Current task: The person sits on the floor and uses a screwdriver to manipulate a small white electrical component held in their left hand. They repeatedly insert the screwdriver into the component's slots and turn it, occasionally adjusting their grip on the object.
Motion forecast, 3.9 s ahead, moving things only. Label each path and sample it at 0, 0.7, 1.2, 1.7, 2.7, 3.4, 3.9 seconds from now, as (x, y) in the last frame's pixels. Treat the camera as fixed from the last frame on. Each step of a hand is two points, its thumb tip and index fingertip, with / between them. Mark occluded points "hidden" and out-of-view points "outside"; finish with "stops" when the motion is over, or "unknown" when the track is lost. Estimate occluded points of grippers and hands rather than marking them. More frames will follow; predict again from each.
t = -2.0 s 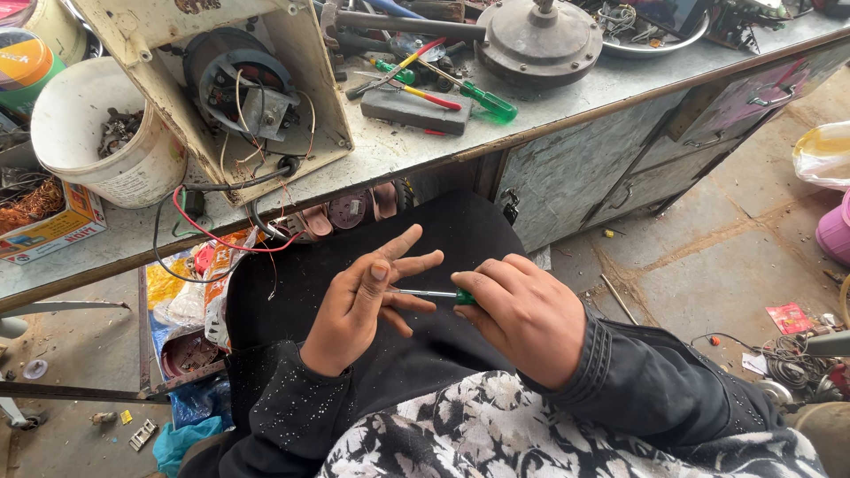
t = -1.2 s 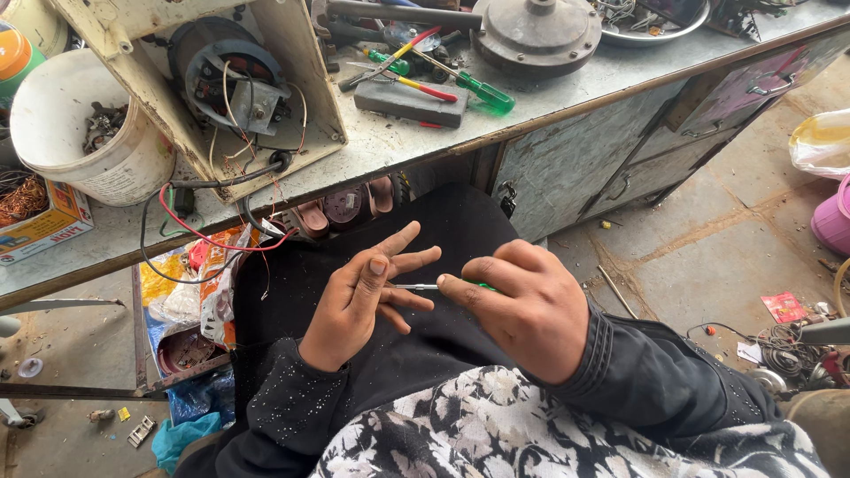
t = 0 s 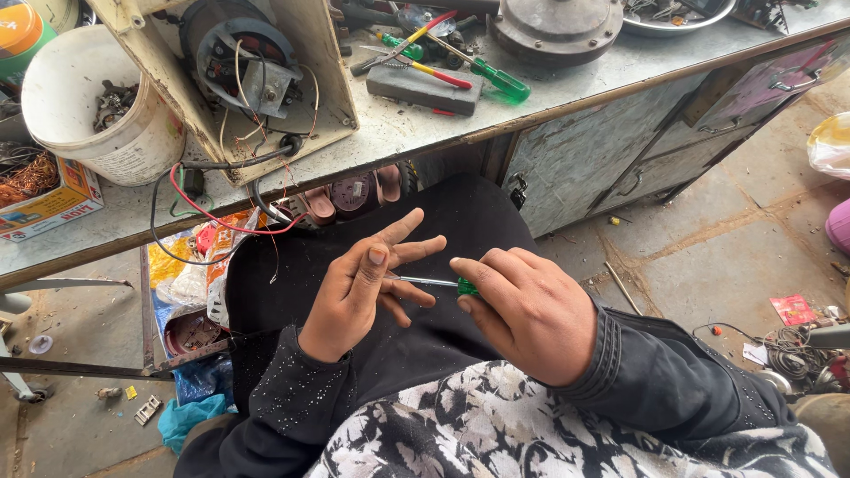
green-handled screwdriver: (462, 285) (454, 291) (453, 281) (451, 282) (466, 273) (455, 290) (450, 298)
left hand: (375, 246)/(412, 213) (372, 247)/(409, 216) (368, 246)/(401, 214) (382, 251)/(407, 219) (348, 221)/(423, 218) (337, 221)/(421, 218) (338, 227)/(419, 223)
right hand: (465, 305)/(457, 262) (470, 311)/(447, 269) (458, 298)/(458, 268) (457, 300)/(450, 263) (481, 288)/(465, 261) (463, 310)/(455, 276) (458, 317)/(447, 282)

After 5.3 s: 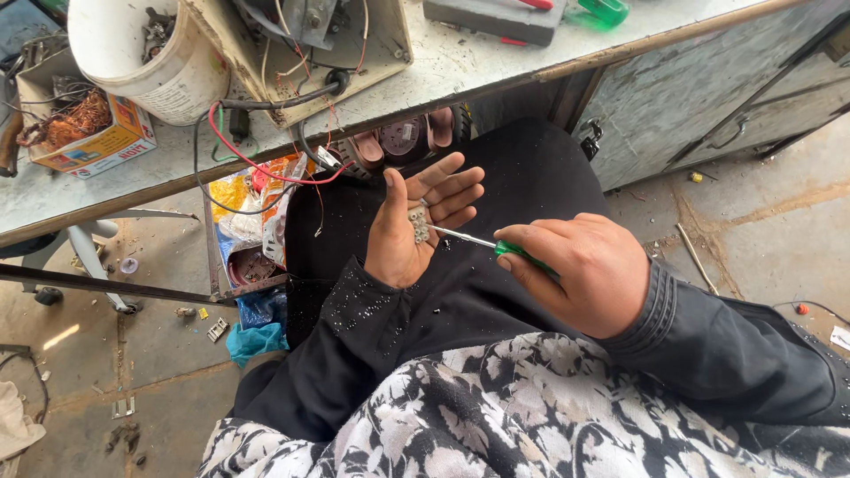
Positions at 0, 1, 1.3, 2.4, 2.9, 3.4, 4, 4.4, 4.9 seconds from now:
green-handled screwdriver: (499, 247) (488, 248) (489, 252) (485, 241) (470, 238) (494, 238) (502, 240) (501, 234) (487, 241)
left hand: (384, 171)/(458, 160) (375, 188)/(446, 155) (372, 197)/(443, 158) (359, 191)/(432, 164) (364, 192)/(433, 163) (373, 188)/(438, 162) (378, 189)/(443, 161) (380, 191)/(445, 163) (385, 184)/(445, 153)
right hand: (505, 264)/(502, 240) (499, 268)/(487, 233) (497, 270)/(492, 230) (503, 261)/(486, 220) (508, 264)/(483, 227) (509, 263)/(484, 234) (510, 267)/(480, 232) (514, 259)/(478, 225) (468, 255)/(472, 230)

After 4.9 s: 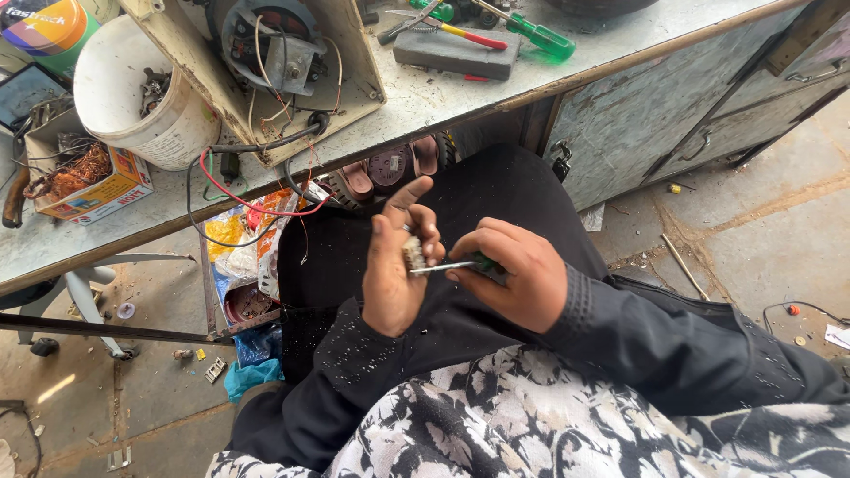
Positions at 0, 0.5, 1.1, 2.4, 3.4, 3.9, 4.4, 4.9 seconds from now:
green-handled screwdriver: (470, 264) (471, 255) (471, 238) (467, 266) (510, 285) (525, 193) (530, 232) (537, 239)
small white terminal block: (413, 254) (438, 257) (453, 225) (456, 255) (478, 254) (493, 214) (500, 250) (510, 259)
left hand: (369, 217)/(426, 185) (423, 244)/(442, 199) (444, 228)/(447, 205) (429, 214)/(479, 206) (433, 214)/(494, 206) (440, 219)/(491, 216) (420, 357)/(425, 342) (432, 338)/(431, 331)
right hand: (454, 280)/(455, 255) (456, 268)/(455, 256) (459, 260)/(462, 224) (469, 276)/(460, 243) (493, 276)/(464, 233) (511, 207)/(489, 207) (518, 238)/(493, 250) (526, 247)/(502, 258)

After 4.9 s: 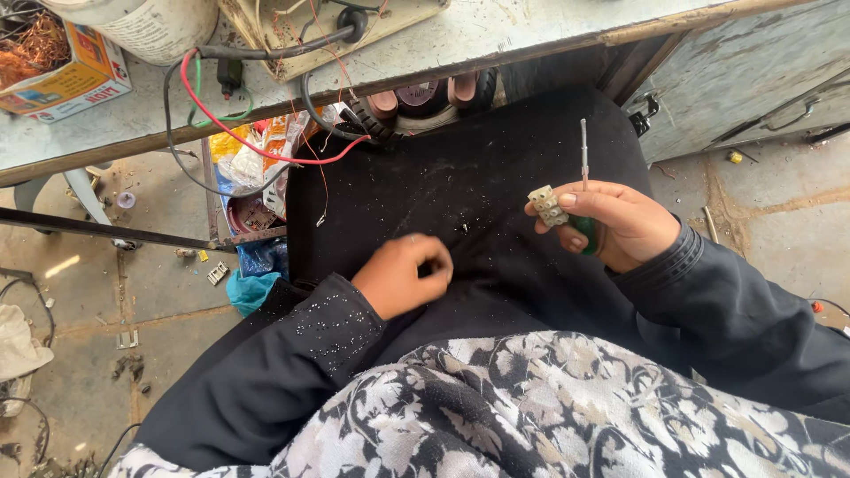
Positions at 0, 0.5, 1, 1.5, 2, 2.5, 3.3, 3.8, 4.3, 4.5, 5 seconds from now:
green-handled screwdriver: (584, 189) (584, 192) (574, 186) (543, 168) (533, 140) (532, 169) (528, 229) (524, 241) (526, 248) (523, 250) (499, 232)
small white terminal block: (547, 206) (550, 202) (540, 194) (509, 179) (495, 151) (497, 193) (406, 163) (438, 184) (451, 187) (450, 190) (461, 204)
left hand: (446, 277)/(446, 269) (469, 225)/(468, 224) (161, 157)/(154, 156) outside outside (483, 197)/(511, 172) (390, 120)/(417, 155) (413, 132)/(429, 171) (422, 138)/(476, 141) (425, 142)/(479, 144) (450, 160)/(494, 154)
right hand: (569, 196)/(538, 204) (571, 194)/(542, 202) (560, 185)/(527, 194) (526, 171)/(499, 180) (519, 141)/(479, 156) (519, 177)/(485, 196) (541, 254)/(514, 206) (538, 263)/(511, 214) (540, 262)/(509, 221) (538, 269)/(508, 222) (543, 276)/(509, 226)

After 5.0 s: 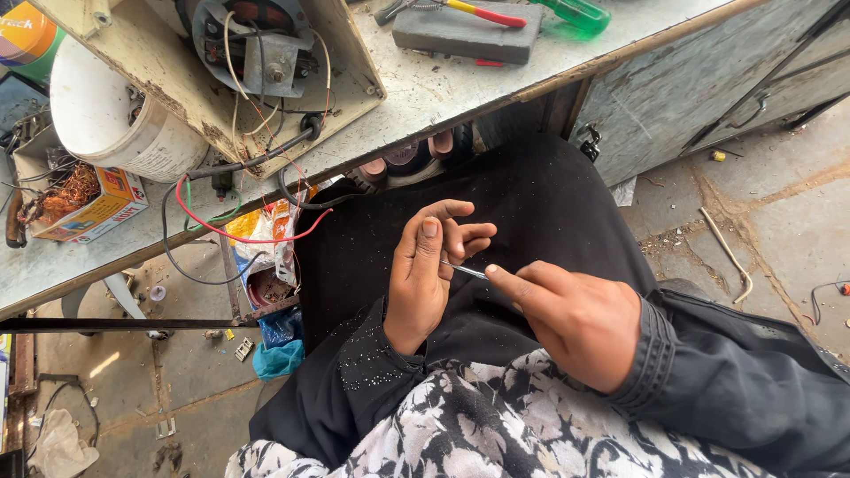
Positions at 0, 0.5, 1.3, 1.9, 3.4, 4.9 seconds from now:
green-handled screwdriver: (483, 276) (483, 264) (505, 258) (506, 266) (521, 276) (480, 257)
left hand: (427, 220)/(466, 207) (431, 217)/(465, 207) (440, 202)/(474, 196) (430, 207)/(475, 197) (436, 210)/(450, 184) (430, 209)/(454, 179)
right hand: (533, 310)/(490, 269) (528, 289)/(499, 257) (513, 276)/(509, 247) (517, 283)/(510, 249) (533, 294)/(513, 261) (515, 281)/(497, 253)

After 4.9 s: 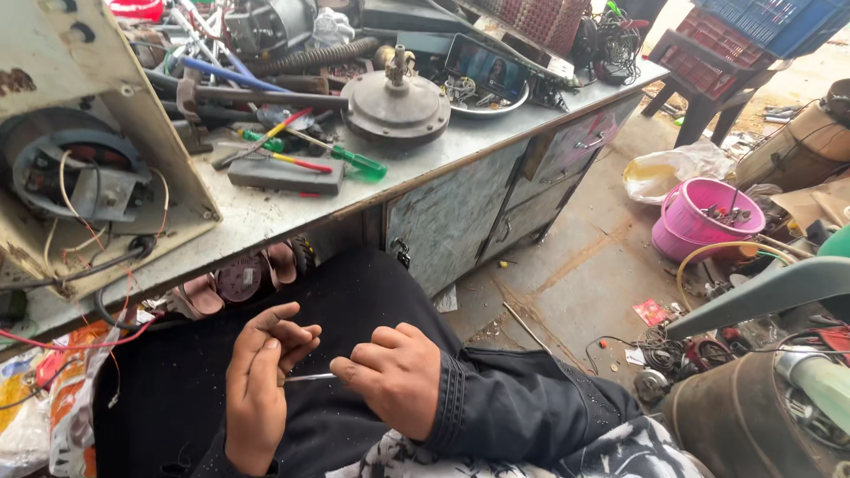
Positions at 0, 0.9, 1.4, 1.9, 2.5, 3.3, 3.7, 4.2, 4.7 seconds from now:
green-handled screwdriver: (324, 376) (349, 361) (351, 376) (345, 372) (346, 376) (346, 400) (340, 398) (336, 391) (362, 382)
small white terminal block: hidden hidden hidden hidden (272, 375) (265, 389) (267, 388) (256, 388) (267, 392)
left hand: (271, 342)/(293, 309) (273, 331)/(300, 305) (290, 339)/(314, 314) (280, 332)/(306, 307) (266, 337)/(285, 301) (260, 353)/(282, 311) (262, 353)/(289, 313) (249, 350)/(268, 311) (262, 359)/(272, 307)
right hand: (361, 392)/(339, 368) (351, 377)/(345, 349) (367, 384)/(344, 359) (368, 377)/(341, 354) (375, 388)/(348, 363) (358, 419)/(339, 388) (357, 416)/(335, 384) (360, 414)/(323, 392) (372, 393)/(349, 380)

